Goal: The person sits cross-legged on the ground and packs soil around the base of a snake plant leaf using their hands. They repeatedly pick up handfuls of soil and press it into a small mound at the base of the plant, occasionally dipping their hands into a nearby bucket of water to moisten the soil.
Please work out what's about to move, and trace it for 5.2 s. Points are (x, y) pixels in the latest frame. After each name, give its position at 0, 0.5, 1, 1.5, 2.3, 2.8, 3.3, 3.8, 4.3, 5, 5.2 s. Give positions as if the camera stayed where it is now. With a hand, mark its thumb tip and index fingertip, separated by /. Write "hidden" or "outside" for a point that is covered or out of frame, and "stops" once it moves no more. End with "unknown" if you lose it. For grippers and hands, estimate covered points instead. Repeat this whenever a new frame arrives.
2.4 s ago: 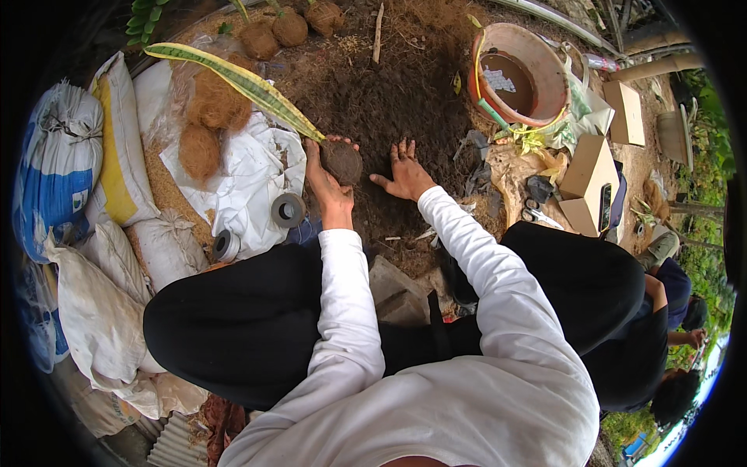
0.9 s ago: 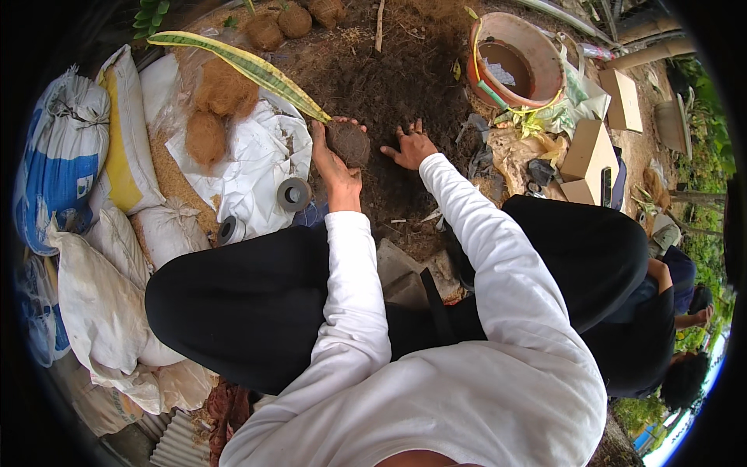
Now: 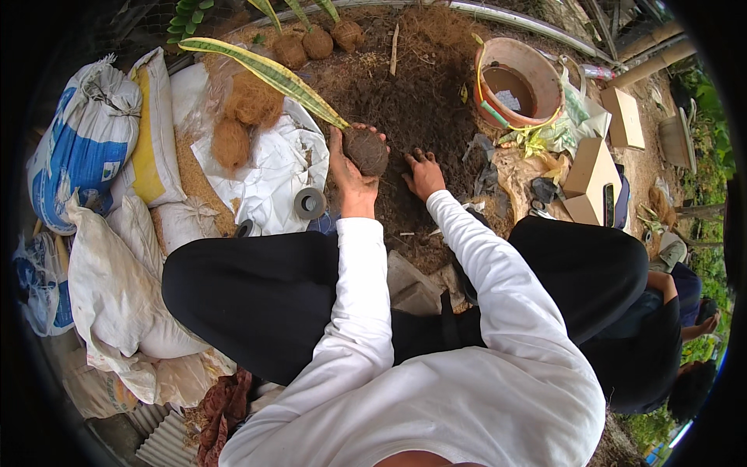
snake plant leaf with soil ball: (364, 149) (356, 155) (391, 143) (384, 125) (400, 126) (400, 116) (420, 118) (415, 132) (404, 121) (439, 132) (444, 136)
left hand: (330, 130)/(357, 129) (324, 133)/(351, 132) (358, 126)/(375, 118) (356, 102)/(375, 94) (385, 106)/(398, 103) (379, 94)/(396, 90) (402, 99)/(418, 97) (385, 107)/(407, 100) (373, 95)/(393, 91) (436, 109)/(426, 103) (438, 114)/(435, 106)
right hand: (405, 177)/(406, 153) (426, 146)/(422, 140) (435, 115)/(414, 108) (415, 108)/(397, 90) (408, 95)/(403, 95) (408, 102)/(403, 92) (431, 100)/(423, 95) (462, 116)/(423, 96) (452, 119)/(427, 132) (466, 104)/(438, 105) (460, 113)/(436, 113)

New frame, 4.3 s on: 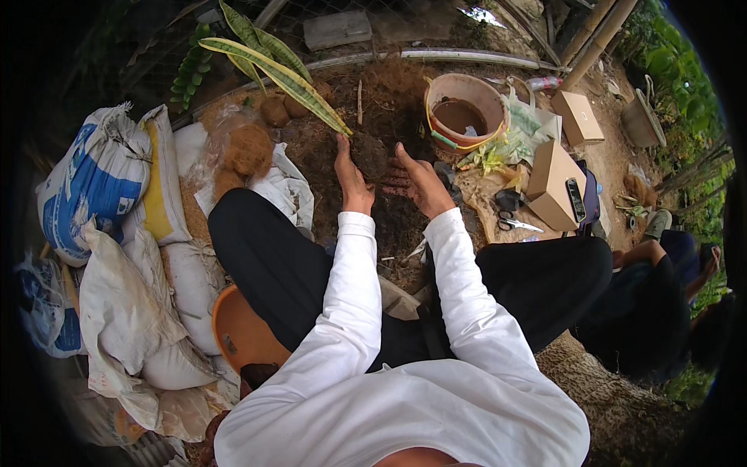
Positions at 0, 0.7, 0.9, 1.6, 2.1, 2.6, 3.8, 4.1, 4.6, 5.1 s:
snake plant leaf with soil ball: (366, 155) (393, 158) (398, 161) (400, 160) (397, 164) (395, 163) (404, 162) (404, 164) (405, 159) (405, 154)
left hand: (339, 136)/(357, 133) (386, 139)/(382, 138) (388, 143)/(388, 139) (390, 143)/(397, 139) (388, 146)/(393, 142) (382, 142)/(393, 138) (388, 126)/(371, 121) (391, 125)/(372, 121) (390, 125)/(367, 115) (383, 128)/(390, 124)
right hand: (400, 144)/(386, 161) (408, 130)/(391, 138) (406, 139)/(392, 145) (405, 139)/(389, 139) (405, 146)/(388, 143) (396, 148)/(389, 140) (418, 141)/(400, 145) (416, 144)/(400, 147) (422, 141)/(398, 141) (425, 138)/(401, 135)

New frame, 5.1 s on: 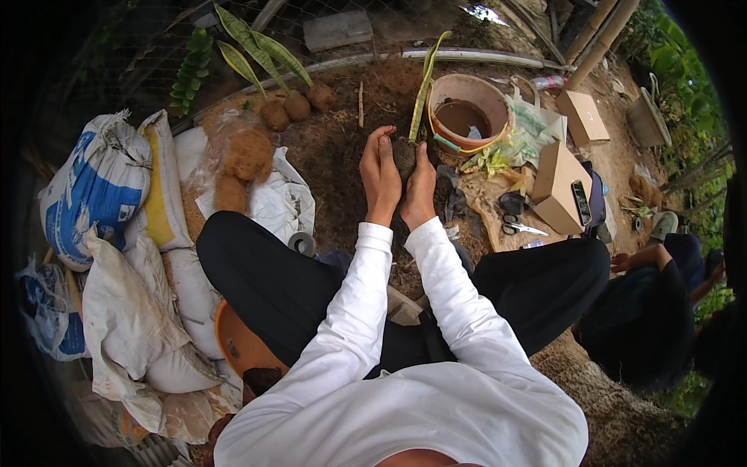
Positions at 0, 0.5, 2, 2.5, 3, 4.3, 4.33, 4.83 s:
snake plant leaf with soil ball: (404, 161) (401, 165) (429, 160) stops
left hand: (380, 136)/(389, 130) (382, 144)/(390, 139) (420, 169)/(417, 154) (421, 166)/(423, 158) (427, 167)/(431, 154) (422, 166)/(423, 156) (423, 166)/(424, 156) (419, 161)/(418, 155)
right hand: (424, 144)/(401, 140) (415, 136)/(397, 133) (449, 137)/(434, 135) (451, 135)/(436, 135) (450, 136)/(436, 136) stops

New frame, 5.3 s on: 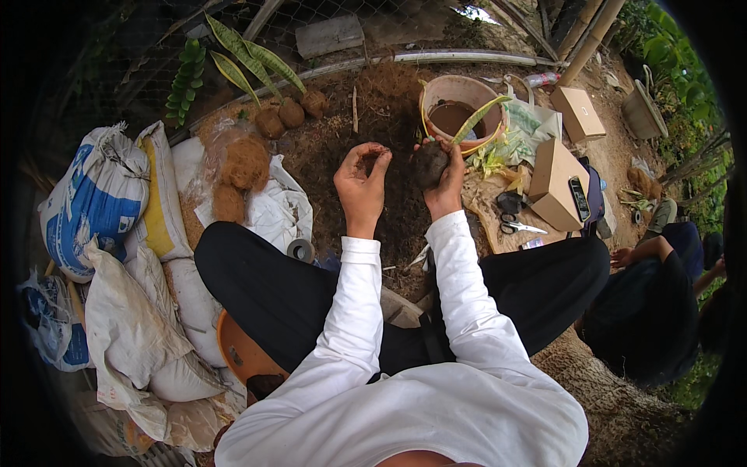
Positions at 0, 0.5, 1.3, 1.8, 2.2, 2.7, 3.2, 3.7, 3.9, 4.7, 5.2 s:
snake plant leaf with soil ball: (428, 163) (421, 165) (440, 160) (440, 159) (439, 170) (429, 176) (408, 164) (407, 163) (399, 166) (401, 180) (370, 163)
left hand: (383, 152)/(381, 146) (362, 100)/(361, 91) (429, 173)/(427, 160) (436, 172)/(429, 169) (430, 169)/(406, 145) (418, 165)/(401, 143) (389, 146)/(389, 139) (393, 148)/(393, 141) (377, 148)/(387, 144) (380, 153)/(399, 152) (338, 143)/(363, 139)
right hand: (446, 142)/(437, 138) (437, 144)/(428, 138) (454, 142)/(443, 135) (455, 142)/(443, 136) (463, 138)/(439, 148) (443, 147)/(427, 153) (438, 135)/(403, 131) (425, 138)/(397, 131) (418, 139)/(397, 127) (424, 139)/(411, 133) (410, 150)/(403, 143)

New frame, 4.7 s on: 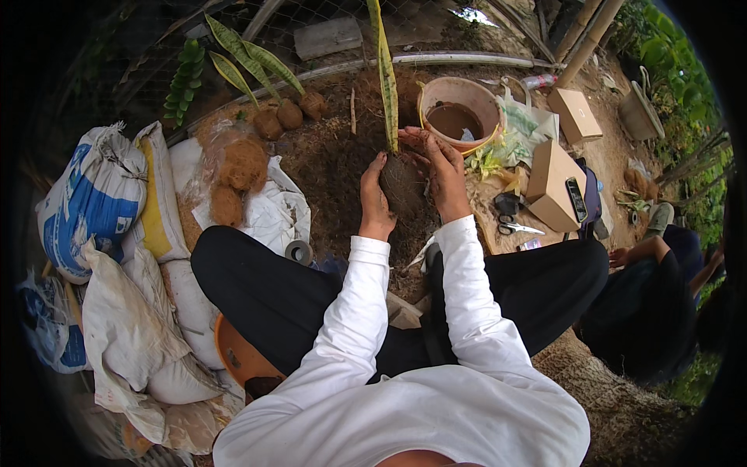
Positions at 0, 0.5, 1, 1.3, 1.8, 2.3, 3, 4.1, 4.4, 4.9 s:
snake plant leaf with soil ball: (400, 181) (369, 164) (344, 156) (348, 158) (342, 161) (373, 165) (369, 163) (375, 158) (371, 163) (407, 171)
left hand: (380, 154)/(398, 153) (337, 143)/(362, 140) (308, 142)/(337, 137) (312, 142)/(340, 137) (305, 146)/(334, 140) (345, 144)/(368, 144) (336, 140)/(362, 141) (347, 139)/(365, 142) (353, 141)/(368, 145) (388, 147)/(388, 138)
right hand: (424, 140)/(410, 134) (409, 152)/(402, 144) (382, 183)/(381, 159) (399, 163)/(397, 160) (403, 180)/(402, 185) (427, 142)/(418, 135) (401, 168)/(410, 179) (380, 180)/(390, 188) (378, 177)/(390, 195) (427, 148)/(411, 137)

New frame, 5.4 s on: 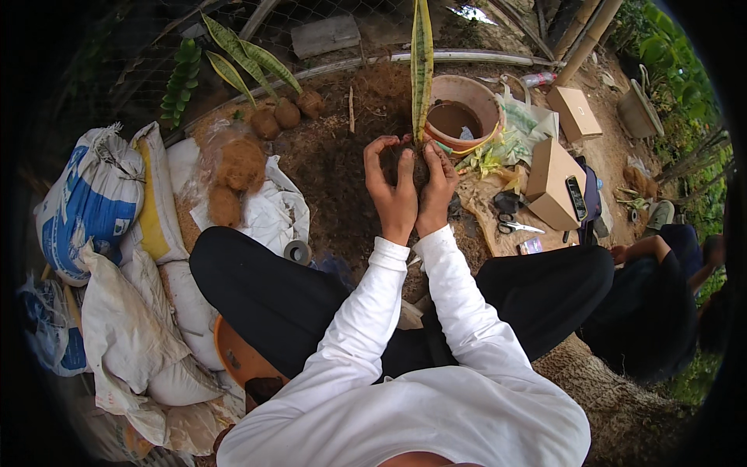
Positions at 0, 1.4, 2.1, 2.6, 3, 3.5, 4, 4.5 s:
snake plant leaf with soil ball: (419, 170) (415, 170) (410, 176) (397, 174) (416, 170) (413, 167) (435, 158) (434, 158)
left hand: (406, 155)/(398, 141) (403, 145)/(392, 129) (378, 143)/(379, 127) (368, 142)/(384, 133) (414, 154)/(413, 131) (397, 140)/(397, 115) (430, 175)/(428, 156) (410, 161)/(408, 150)
right hand: (425, 150)/(418, 137) (435, 137)/(414, 138) (425, 135)/(410, 143) (416, 142)/(398, 142) (419, 140)/(406, 138) (421, 140)/(410, 143) (453, 127)/(438, 128) (460, 127)/(445, 130)

